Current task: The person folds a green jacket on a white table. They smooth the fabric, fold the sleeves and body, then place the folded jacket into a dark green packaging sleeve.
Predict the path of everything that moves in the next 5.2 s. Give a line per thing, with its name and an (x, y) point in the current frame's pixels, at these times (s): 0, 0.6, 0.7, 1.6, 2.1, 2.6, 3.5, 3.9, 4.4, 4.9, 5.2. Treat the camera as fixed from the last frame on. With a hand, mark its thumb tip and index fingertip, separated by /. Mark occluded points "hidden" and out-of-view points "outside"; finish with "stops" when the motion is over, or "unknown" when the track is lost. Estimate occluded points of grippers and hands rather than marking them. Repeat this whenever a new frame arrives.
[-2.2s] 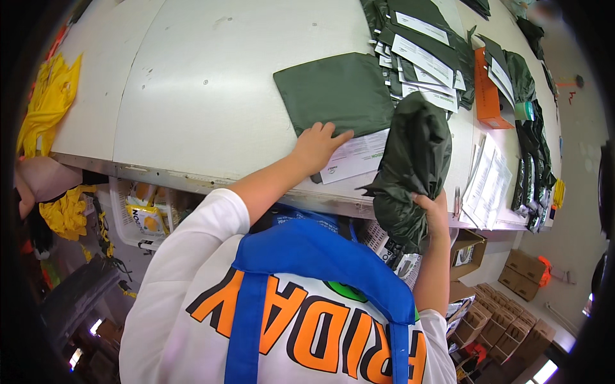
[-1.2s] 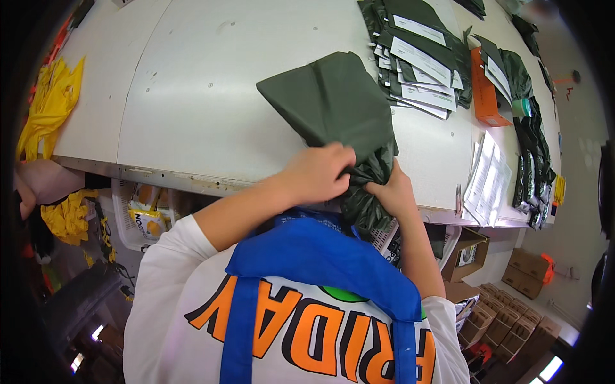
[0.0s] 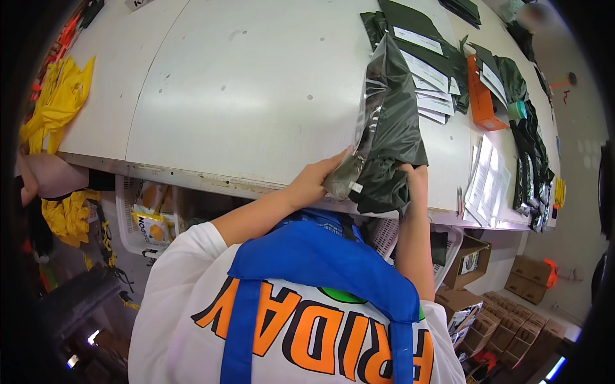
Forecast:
green jacket: (381, 184) (333, 183) (331, 181) (322, 184) (329, 199) (324, 201) (322, 205) (333, 205) (344, 142) (324, 141) (334, 152)
dark green packaging sleeve: (386, 120) (336, 122) (334, 122) (325, 123) (334, 137) (322, 134) (325, 146) (327, 148) (364, 131) (351, 157) (355, 163)
left hand: (337, 180)/(349, 147) (327, 178)/(329, 150) (324, 181)/(325, 153) (309, 176)/(315, 156) (318, 185)/(310, 150) (334, 169)/(346, 156) (305, 190)/(286, 161) (302, 197)/(287, 163) (293, 105)/(301, 106) (323, 147)/(300, 130) (333, 144)/(322, 140)
right hand: (393, 162)/(401, 144) (352, 160)/(353, 158) (346, 161)/(347, 159) (317, 134)/(326, 113) (333, 160)/(345, 139) (326, 154)/(332, 132) (326, 170)/(331, 151) (358, 184)/(364, 178) (361, 185)/(352, 186) (336, 108)/(346, 102) (350, 124)/(355, 114)

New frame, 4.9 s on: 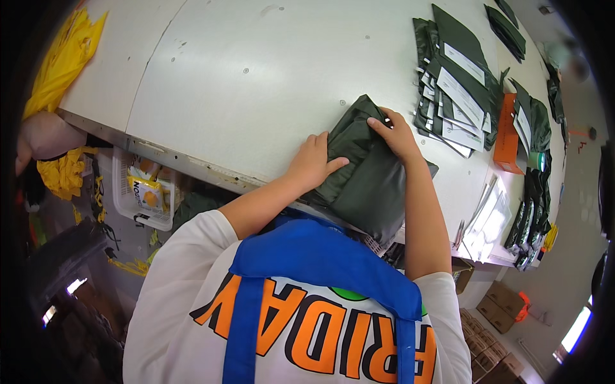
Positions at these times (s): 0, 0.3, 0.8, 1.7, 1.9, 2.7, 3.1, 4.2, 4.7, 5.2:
green jacket: (348, 154) (358, 171) (360, 171) (371, 174) (371, 178) (371, 188) (364, 187) (354, 188) (372, 170) (371, 171)
dark green packaging sleeve: (373, 178) (376, 188) (380, 189) (383, 194) (383, 197) (385, 210) (381, 207) (379, 185) (390, 185) (388, 187)
left hand: (346, 161)/(325, 135) (360, 166)/(347, 153) (346, 147)/(351, 144) (352, 163)/(364, 158) (355, 162)/(368, 159) (371, 165)/(370, 164) (366, 156)/(364, 147) (336, 169)/(334, 169) (351, 147)/(351, 150) (356, 163)/(354, 162)
right hand: (370, 123)/(379, 115) (382, 147)/(387, 133) (385, 145)/(391, 129) (392, 170)/(393, 133) (390, 166)/(391, 137) (397, 174)/(403, 153) (390, 170)/(396, 152) (369, 190)/(379, 174) (361, 193)/(372, 183) (357, 193)/(371, 179)

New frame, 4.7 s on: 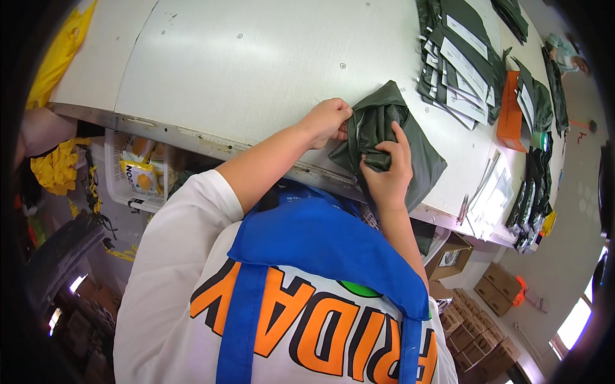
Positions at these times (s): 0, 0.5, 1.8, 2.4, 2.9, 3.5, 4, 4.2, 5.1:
green jacket: (377, 134) (376, 135) (381, 133) (368, 132) (351, 131) (344, 130) (342, 126) (342, 126) (336, 125)
dark green packaging sleeve: (396, 152) (394, 153) (399, 152) (394, 150) (382, 146) (375, 141) (371, 143) (370, 143) (362, 137)
left hand: (353, 112)/(354, 115) (359, 128)/(357, 127) (332, 148)/(336, 142) (327, 153)/(331, 153) (306, 156)/(307, 156) (306, 154)/(310, 157) (303, 165)/(307, 162) (307, 166)/(311, 164) (308, 138)/(302, 132)
right hand: (365, 159)/(378, 148) (361, 159)/(376, 143) (374, 150)/(391, 140) (358, 172)/(366, 141) (334, 157)/(347, 132) (331, 148)/(346, 122) (330, 141)/(351, 116) (328, 141)/(350, 115) (321, 154)/(336, 115)

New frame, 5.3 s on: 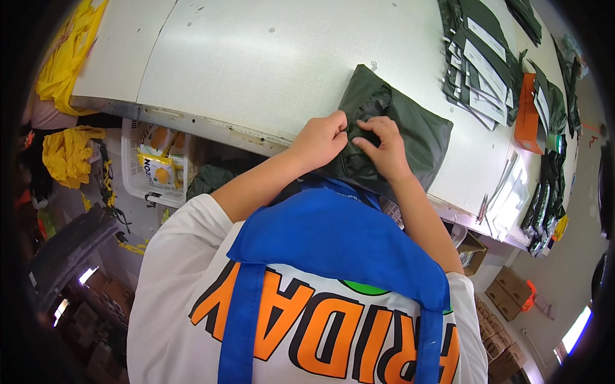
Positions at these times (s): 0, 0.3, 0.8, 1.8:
green jacket: (370, 113) (371, 104) (372, 99) hidden
left hand: (344, 134)/(340, 130) (342, 139)/(340, 133) (342, 142)/(342, 130) (370, 123)/(364, 118)
right hand: (358, 142)/(363, 125) (347, 141)/(357, 118) (339, 156)/(344, 122) (370, 140)/(389, 107)

